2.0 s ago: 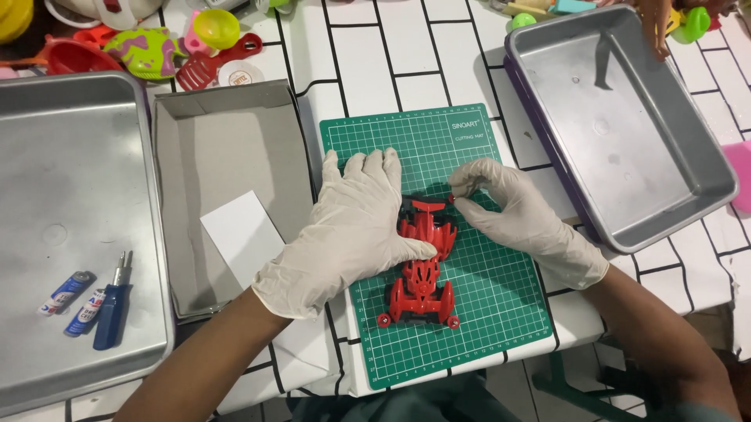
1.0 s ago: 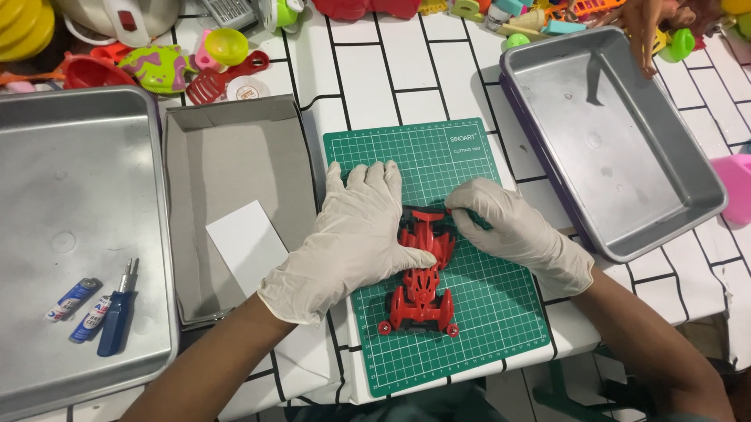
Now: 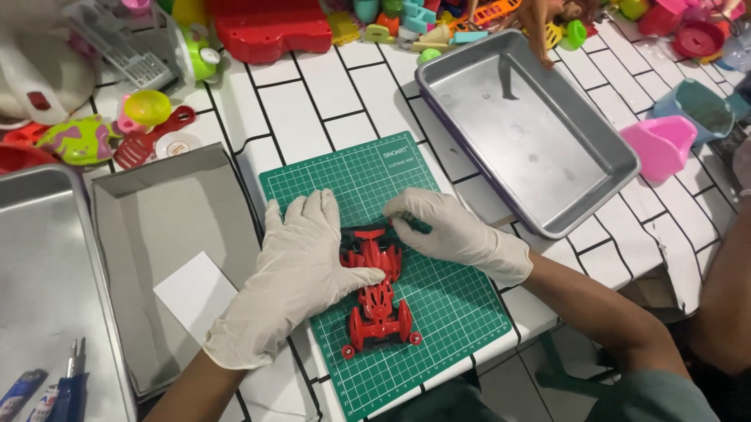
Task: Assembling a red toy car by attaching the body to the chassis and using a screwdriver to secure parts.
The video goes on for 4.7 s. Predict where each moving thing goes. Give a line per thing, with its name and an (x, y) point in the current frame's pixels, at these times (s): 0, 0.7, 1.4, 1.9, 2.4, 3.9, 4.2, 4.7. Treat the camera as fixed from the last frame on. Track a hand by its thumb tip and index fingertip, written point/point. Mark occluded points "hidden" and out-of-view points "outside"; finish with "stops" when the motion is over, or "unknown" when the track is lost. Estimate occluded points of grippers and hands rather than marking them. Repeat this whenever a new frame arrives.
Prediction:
red toy car: (375, 288) (379, 272) (372, 299) (373, 309) (368, 307) (364, 284) stops
left hand: (387, 276)/(325, 190) (418, 278)/(340, 281) (387, 326)/(354, 292) (379, 342)/(359, 303) (376, 331)/(363, 303) (374, 315)/(359, 274) stops
right hand: (395, 220)/(387, 216) (559, 98)/(547, 98) (560, 101)/(544, 97) (558, 95)/(542, 87) (557, 86)/(544, 84) (419, 223)/(420, 217) (407, 232)/(407, 230) (411, 241)/(402, 226)

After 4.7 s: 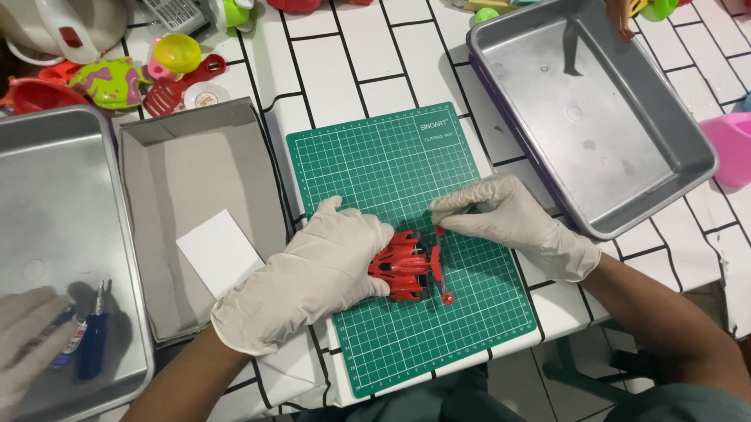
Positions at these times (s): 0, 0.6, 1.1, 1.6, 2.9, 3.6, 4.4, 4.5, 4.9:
red toy car: (381, 266) (382, 267) (382, 268) (382, 267) (383, 266) (383, 267) (389, 247) (391, 245) (397, 245)
left hand: (387, 295)/(381, 254) (389, 298)/(380, 254) (388, 298)/(381, 253) (389, 297)/(381, 254) (387, 297)/(380, 252) (388, 296)/(383, 250) (397, 278)/(380, 240) (400, 273)/(381, 236) (353, 262)/(308, 248)
right hand: (437, 225)/(430, 207) (442, 228)/(432, 204) (443, 228)/(426, 210) (444, 230)/(425, 211) (447, 227)/(427, 207) (447, 229)/(426, 206) (471, 176)/(477, 128) (468, 170)/(472, 130) (474, 164)/(472, 138)

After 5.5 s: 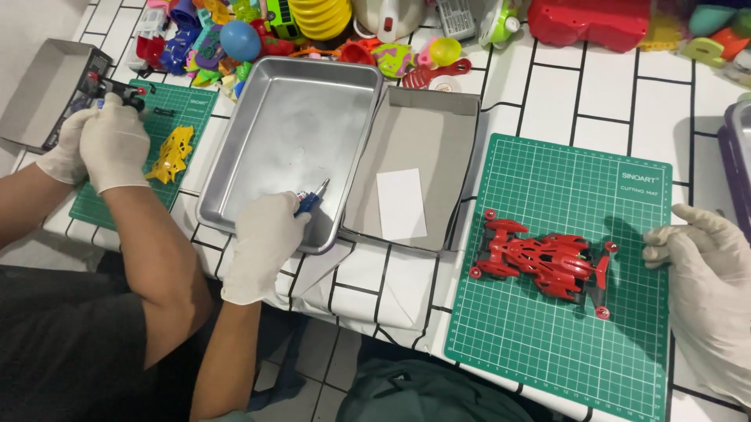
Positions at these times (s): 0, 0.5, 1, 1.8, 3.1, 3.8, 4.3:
blue-handled screwdriver: (310, 200) (545, 189) (598, 197) (671, 209) (669, 220) (662, 214) (664, 222)
left hand: (301, 215)/(291, 224) (541, 203)/(520, 199) outside/(698, 263) (590, 243)/(584, 212) (552, 278)/(583, 203) stops
right hand: (669, 231)/(677, 207) (680, 249)/(713, 221) (700, 255)/(697, 243) (640, 230)/(729, 165) (652, 239)/(715, 186) (643, 229)/(705, 177) (642, 235)/(713, 190)

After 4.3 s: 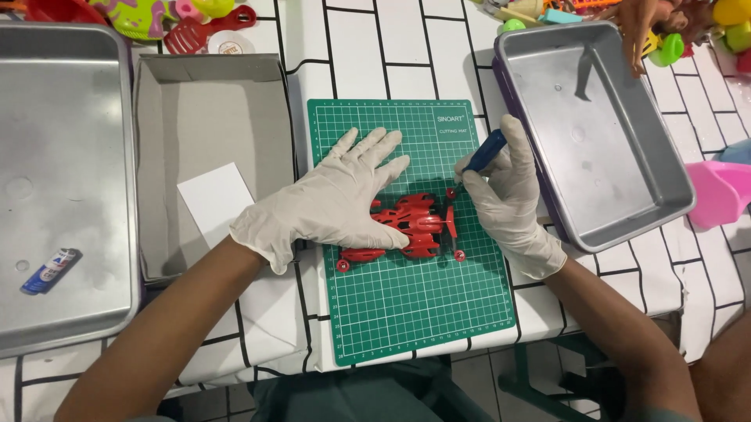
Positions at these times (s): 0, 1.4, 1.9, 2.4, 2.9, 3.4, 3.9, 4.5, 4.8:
red toy car: (399, 229) (388, 195) (388, 196) (389, 195) (390, 195) (390, 194) (386, 197) (429, 264) (436, 274)
blue-handled screwdriver: (481, 158) (491, 178) (485, 182) (482, 185) (481, 191) (482, 192) (516, 148) (497, 148) (494, 156)
left hand: (410, 247)/(411, 159) (407, 233)/(411, 164) (403, 233)/(408, 163) (405, 232)/(409, 162) (409, 230)/(408, 161) (411, 228)/(406, 160) (396, 212)/(417, 165) (441, 279)/(453, 279) (410, 308)/(468, 282)
right hand: (468, 174)/(508, 121) (482, 190)/(523, 133) (477, 195)/(512, 145) (475, 197)/(505, 151) (458, 207)/(509, 162) (479, 193)/(503, 160) (520, 147)/(545, 115) (498, 155)/(517, 116) (491, 163)/(516, 119)

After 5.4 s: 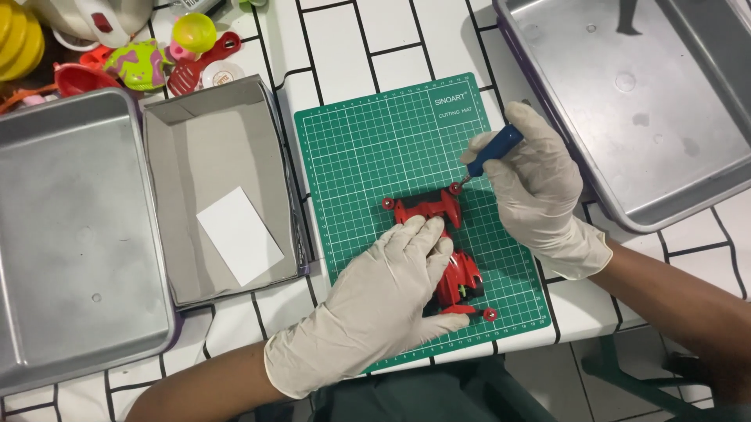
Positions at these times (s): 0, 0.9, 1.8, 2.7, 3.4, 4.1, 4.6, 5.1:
blue-handled screwdriver: (492, 152) (490, 163) (483, 174) (388, 171) (390, 179) (387, 186) (380, 189) (423, 134)
left hand: (466, 326)/(444, 235) (469, 328)/(447, 238) (469, 328)/(448, 236) (449, 356)/(423, 247) (455, 347)/(428, 247) (455, 345)/(426, 246) (456, 348)/(426, 244) (460, 370)/(434, 246)
right hand: (488, 162)/(514, 113) (490, 173)/(511, 126) (478, 174)/(496, 147) (384, 188)/(371, 160) (384, 193)/(370, 167) (378, 200)/(364, 174) (369, 205)/(353, 170) (403, 162)/(417, 129)

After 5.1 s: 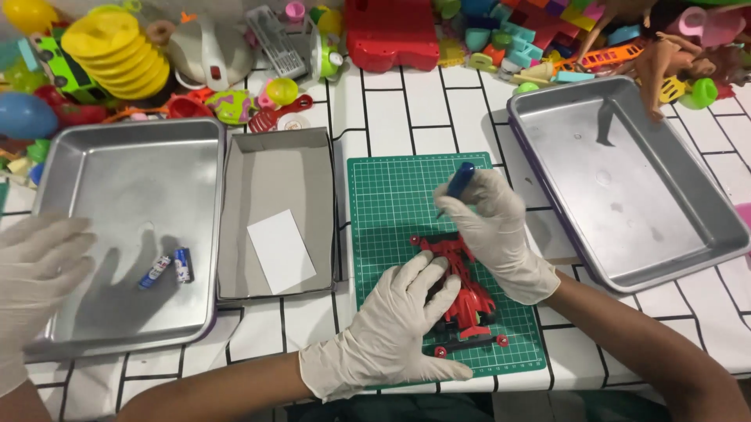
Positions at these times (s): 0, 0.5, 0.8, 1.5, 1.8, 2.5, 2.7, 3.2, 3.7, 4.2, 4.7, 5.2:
red toy car: (459, 294) (463, 291) (463, 291) (463, 291) (463, 291) (463, 291) (463, 285) (457, 285) (449, 277) (446, 267) (453, 262) (453, 259)
blue-handled screwdriver: (455, 188) (465, 235) (452, 232) (163, 277) (174, 277) stops
left hand: (470, 381)/(455, 274) (476, 249)/(468, 227) (454, 246)/(446, 227) (177, 296)/(151, 290) (174, 302)/(163, 301) (408, 369)/(369, 309) (494, 383)/(436, 280) (467, 346)/(432, 274) (447, 331)/(423, 270) (425, 318)/(417, 263) (400, 299)/(393, 247) (350, 276)/(326, 261)
right hand: (439, 205)/(455, 181) (475, 224)/(472, 213) (469, 254)/(480, 199) (479, 228)/(482, 175) (477, 230)/(474, 186) (473, 242)/(462, 199) (464, 263)/(452, 208) (458, 270)/(449, 218) (454, 260)/(449, 210) (464, 247)/(461, 204) (479, 218)/(475, 231) (483, 215)/(481, 225)

